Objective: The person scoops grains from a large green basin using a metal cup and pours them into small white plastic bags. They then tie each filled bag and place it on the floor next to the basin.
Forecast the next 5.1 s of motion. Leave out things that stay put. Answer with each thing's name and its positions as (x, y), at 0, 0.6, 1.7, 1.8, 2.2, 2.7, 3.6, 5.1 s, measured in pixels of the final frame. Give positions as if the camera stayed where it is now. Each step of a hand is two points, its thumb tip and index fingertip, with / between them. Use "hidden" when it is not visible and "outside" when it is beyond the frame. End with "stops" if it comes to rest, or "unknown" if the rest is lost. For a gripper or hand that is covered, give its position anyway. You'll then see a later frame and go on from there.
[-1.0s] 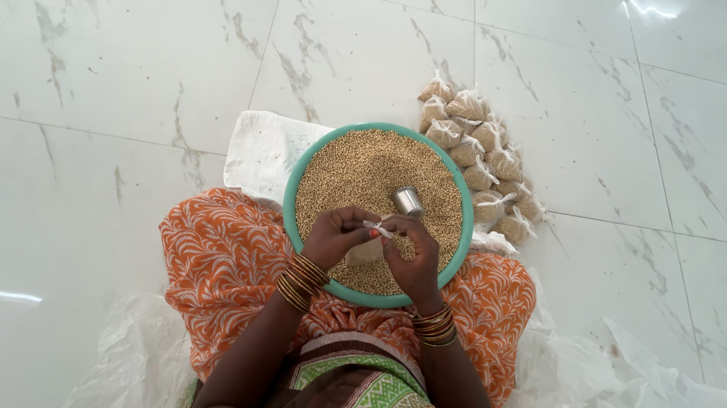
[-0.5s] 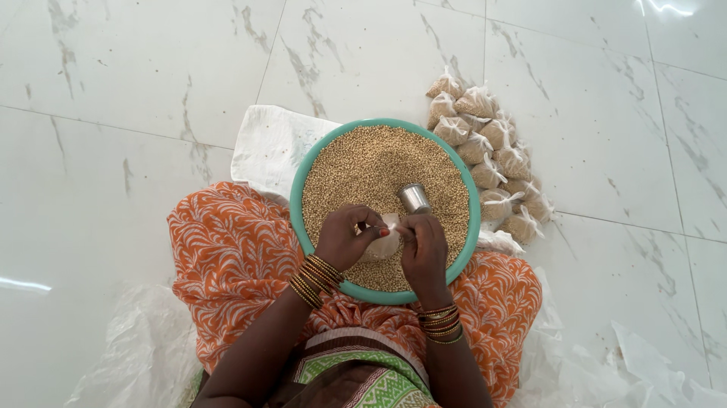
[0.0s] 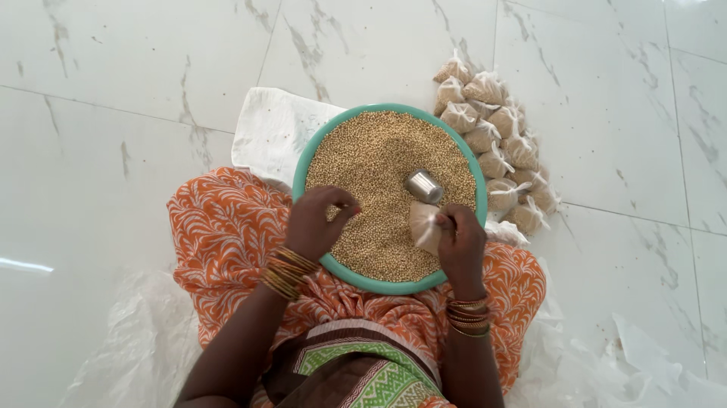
small plastic bag of grain: (426, 227) (415, 227) (416, 228) (412, 226) (419, 227) (460, 116) (421, 100) (421, 100)
small steel cup: (425, 187) (425, 187) (425, 187) (425, 187) (425, 187) (425, 187) (425, 187) (473, 162)
left hand: (356, 208)/(352, 208) (416, 246)/(404, 236) (407, 232)/(396, 220) (393, 203)/(382, 190) (353, 129)/(345, 116) (339, 128)/(330, 145) (341, 127)/(328, 131) (399, 163)/(405, 131)
right hand: (446, 218)/(447, 219) (436, 218)/(437, 215) (430, 235)/(437, 203) (426, 240)/(428, 211) (433, 234)/(432, 220) (476, 109)/(479, 101) (426, 136)/(428, 138) (464, 173)/(479, 152)

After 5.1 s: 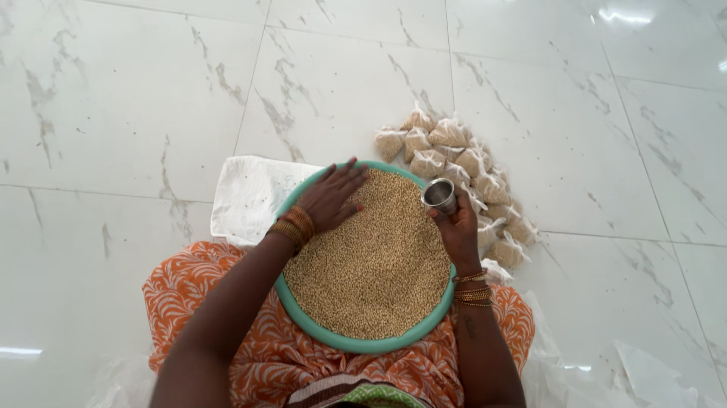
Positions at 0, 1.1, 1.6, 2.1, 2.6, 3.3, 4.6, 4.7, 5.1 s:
small steel cup: (440, 196) (395, 248) (458, 237) (456, 239) (378, 242) (453, 238) (447, 234) (436, 237) (376, 238)
left hand: (366, 207)/(369, 174) (365, 280)/(360, 242) (410, 334)/(425, 297) (370, 290)/(370, 244) (355, 279)/(320, 218) (381, 240)/(354, 192) (386, 223)/(403, 226) (368, 221)/(390, 226) (325, 226)/(335, 202)
right hand: (432, 208)/(445, 185) (391, 264)/(394, 234) (454, 245)/(454, 227) (453, 245)/(460, 227) (383, 255)/(380, 227) (455, 244)/(455, 223) (442, 242)/(452, 224) (431, 244)/(449, 223) (364, 248)/(382, 217)

